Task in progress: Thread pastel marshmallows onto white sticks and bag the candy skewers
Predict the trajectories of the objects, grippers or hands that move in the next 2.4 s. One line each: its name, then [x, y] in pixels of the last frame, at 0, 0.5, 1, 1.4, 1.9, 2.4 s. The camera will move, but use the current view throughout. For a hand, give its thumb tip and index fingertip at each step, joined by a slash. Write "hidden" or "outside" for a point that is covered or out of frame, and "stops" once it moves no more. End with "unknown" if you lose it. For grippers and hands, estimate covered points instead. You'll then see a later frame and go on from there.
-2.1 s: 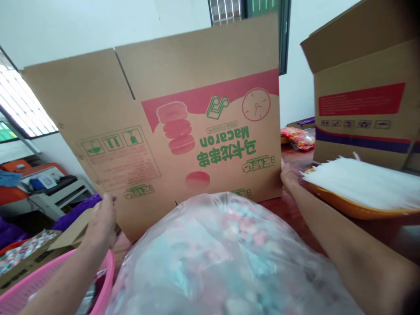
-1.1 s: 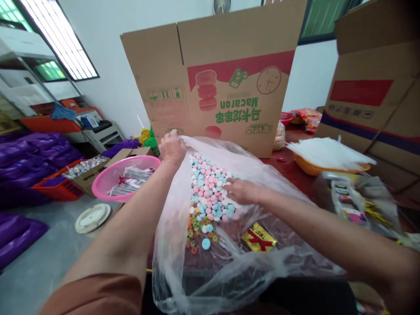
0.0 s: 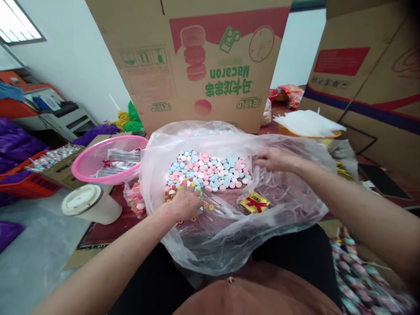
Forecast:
large clear plastic bag of candy: [223, 188] [235, 183] stops
soft pink marshmallow: hidden [210, 169] [204, 194] [212, 202] [227, 204] [227, 199]
left hand: [202, 209]/[201, 207] [218, 221]/[216, 222] [206, 194]/[204, 190] [213, 206]/[210, 198] [223, 208]/[224, 206] [220, 200]/[216, 199]
right hand: [254, 158]/[257, 161] [208, 173]/[206, 171] [210, 198]/[203, 184] [217, 205]/[211, 199] [232, 205]/[232, 207] [236, 195]/[240, 197]

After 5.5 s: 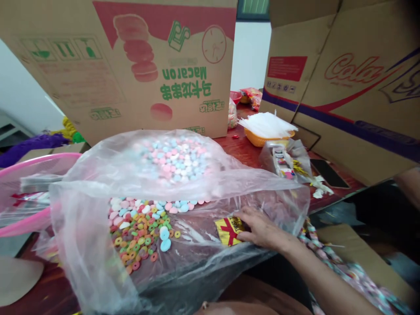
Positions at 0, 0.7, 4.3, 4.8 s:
large clear plastic bag of candy: [174, 214] [191, 210] [190, 221] [181, 207]
gold twist tie packet: [230, 230] hidden [210, 156] [210, 156]

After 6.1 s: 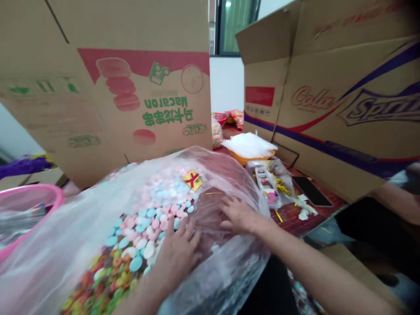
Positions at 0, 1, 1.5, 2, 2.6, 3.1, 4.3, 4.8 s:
large clear plastic bag of candy: [154, 236] [154, 236] [154, 236] [154, 236] [151, 264] [129, 272] stops
bunch of white sticks: hidden hidden hidden [192, 231] [183, 251] [188, 249] [188, 264] [188, 264]

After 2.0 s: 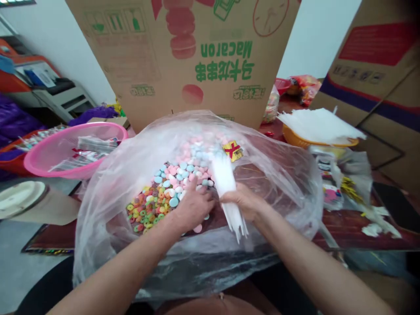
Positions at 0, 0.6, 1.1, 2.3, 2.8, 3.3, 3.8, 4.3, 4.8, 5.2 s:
large clear plastic bag of candy: [200, 199] [194, 202] [179, 201] stops
bunch of white sticks: [228, 192] [209, 207] [215, 206] [222, 218] stops
single white stick: hidden hidden hidden hidden [228, 195] [206, 210] [213, 229] [182, 224] [185, 227] [187, 235]
pink marshmallow: hidden hidden hidden hidden [170, 206] [167, 214] [160, 220] [161, 225] [163, 224] [179, 229]
blue marshmallow: hidden hidden hidden hidden hidden [195, 218] [196, 216] [164, 220] [166, 220] [183, 227]
left hand: [212, 207]/[213, 206] [218, 268]/[220, 252] [194, 217]/[194, 220] [167, 210]/[172, 204] [173, 205]/[171, 201] [170, 214]/[169, 210] [165, 217]/[164, 211] [166, 229]/[166, 216] [167, 227]/[169, 216] [174, 235]/[180, 222]
right hand: [221, 206]/[215, 197] [209, 214]/[221, 196] [222, 214]/[223, 218] [213, 203]/[211, 201] [221, 200]/[218, 203] [198, 212]/[195, 211] [189, 218]/[189, 220] [171, 216]/[171, 219] [195, 241]/[183, 223] [197, 244]/[188, 238]

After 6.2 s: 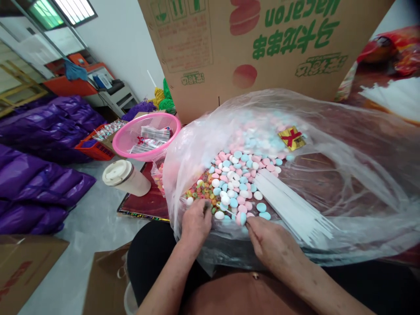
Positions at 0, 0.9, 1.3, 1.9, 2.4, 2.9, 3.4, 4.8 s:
single white stick: [243, 220] [248, 221] [248, 225] [255, 211] [258, 210] [253, 212] [254, 226] [247, 230]
pink marshmallow: [239, 218] [244, 220] [243, 223] [250, 204] [252, 201] [247, 200] [251, 224] [242, 227]
blue marshmallow: [243, 219] [249, 221] [247, 224] [254, 206] [255, 204] [249, 203] [256, 226] [246, 230]
green candy ring: [207, 206] [239, 216] [237, 219] [245, 199] [250, 195] [245, 194] [245, 219] [239, 222]
pink marshmallow: hidden hidden hidden hidden hidden [237, 209] [229, 207] [236, 218]
white marshmallow: hidden hidden hidden hidden [224, 213] [235, 205] [226, 203] [234, 214]
left hand: [209, 208]/[213, 206] [215, 209]/[215, 206] [221, 210]/[216, 202] [221, 207]/[220, 202] [226, 216]/[224, 207] [246, 218]/[239, 201] [233, 208]/[227, 200] [232, 202]/[244, 212]
right hand: [252, 226]/[248, 234] [256, 229]/[251, 235] [257, 233]/[252, 241] [250, 215]/[249, 220] [252, 207]/[253, 215] [248, 210]/[244, 216] [271, 240]/[262, 246] [254, 238]/[247, 247]

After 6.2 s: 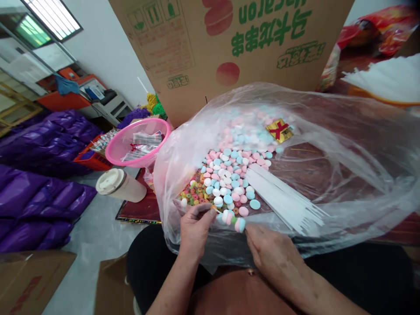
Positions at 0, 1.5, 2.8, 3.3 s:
single white stick: [239, 225] [246, 223] [256, 215] [256, 222]
pink marshmallow: [238, 225] [245, 223] [254, 213] [252, 220]
blue marshmallow: [242, 227] [249, 225] [258, 216] [257, 222]
green candy ring: [234, 221] [241, 219] [250, 209] [248, 216]
pink marshmallow: [230, 219] [236, 216] [247, 205] [244, 212]
white marshmallow: [226, 216] [232, 213] [244, 201] [239, 209]
orange candy ring: [213, 207] [228, 210] [239, 198] [235, 206]
left hand: [217, 212]/[214, 207] [210, 203]/[212, 202] [214, 194]/[214, 193] [221, 209]/[222, 202]
right hand: [253, 234]/[246, 241] [256, 230]/[251, 237] [261, 220]/[261, 233] [263, 226]/[263, 238]

